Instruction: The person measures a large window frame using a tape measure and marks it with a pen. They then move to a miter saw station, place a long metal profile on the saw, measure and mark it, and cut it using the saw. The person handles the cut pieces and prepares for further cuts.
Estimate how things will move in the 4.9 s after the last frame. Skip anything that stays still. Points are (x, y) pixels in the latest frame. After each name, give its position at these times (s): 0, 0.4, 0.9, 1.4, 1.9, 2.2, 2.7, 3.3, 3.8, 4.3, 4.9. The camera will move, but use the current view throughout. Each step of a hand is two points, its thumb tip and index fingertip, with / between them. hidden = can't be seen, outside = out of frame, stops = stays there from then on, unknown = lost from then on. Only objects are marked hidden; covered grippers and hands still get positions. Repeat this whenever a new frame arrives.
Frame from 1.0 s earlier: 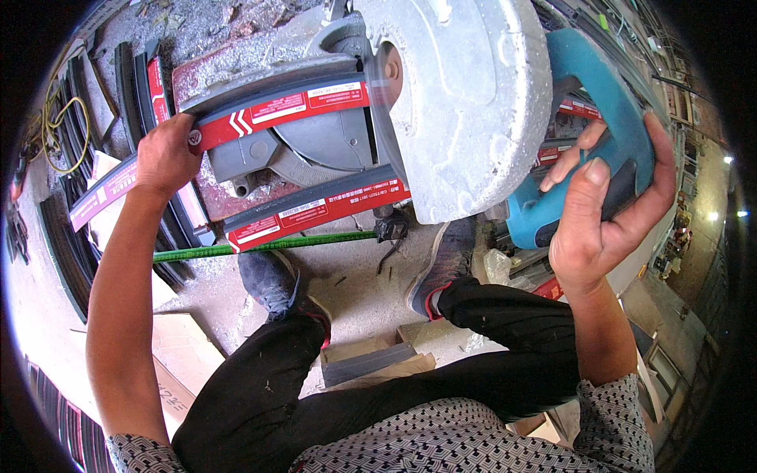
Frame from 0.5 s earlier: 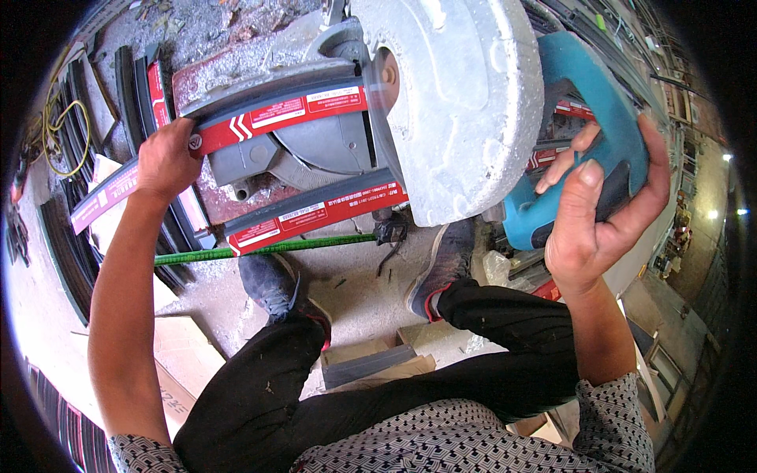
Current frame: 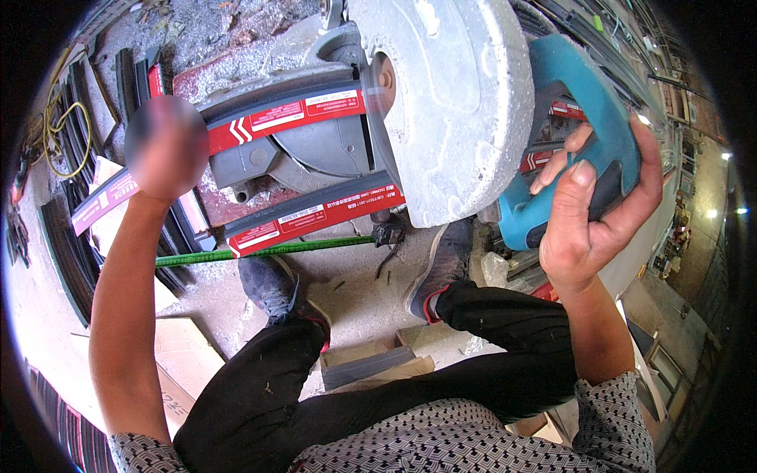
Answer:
miter saw head with silver guard and teal handle: (483, 116) (485, 118) (472, 101) (462, 91) (447, 87) (445, 92) (428, 104) (555, 92) (507, 17) outside outside
short dark metal profile with red film: (219, 136) (221, 136) (213, 137) (230, 129) (221, 132) (215, 133) (213, 134) (177, 162) (157, 323) (190, 327) (196, 320)
long dark metal profile with red film: (567, 110) (567, 110) (567, 110) (567, 110) (567, 110) (567, 110) (567, 110) (567, 110) (567, 110) (567, 110) (512, 99)
left hand: (189, 147)/(184, 124) (193, 147)/(190, 131) (188, 149)/(189, 126) (187, 147)/(184, 133) (180, 148)/(178, 141) (180, 148)/(179, 141) (185, 144)/(181, 140) (163, 177)/(161, 157) (157, 333)/(147, 325) (193, 355)/(183, 347) (191, 346)/(174, 337)
right hand: (580, 164)/(636, 115) (574, 162)/(635, 118) (560, 163)/(620, 119) (530, 175)/(605, 136) (511, 181)/(587, 145) (505, 184)/(580, 158) (488, 194)/(546, 173) unknown

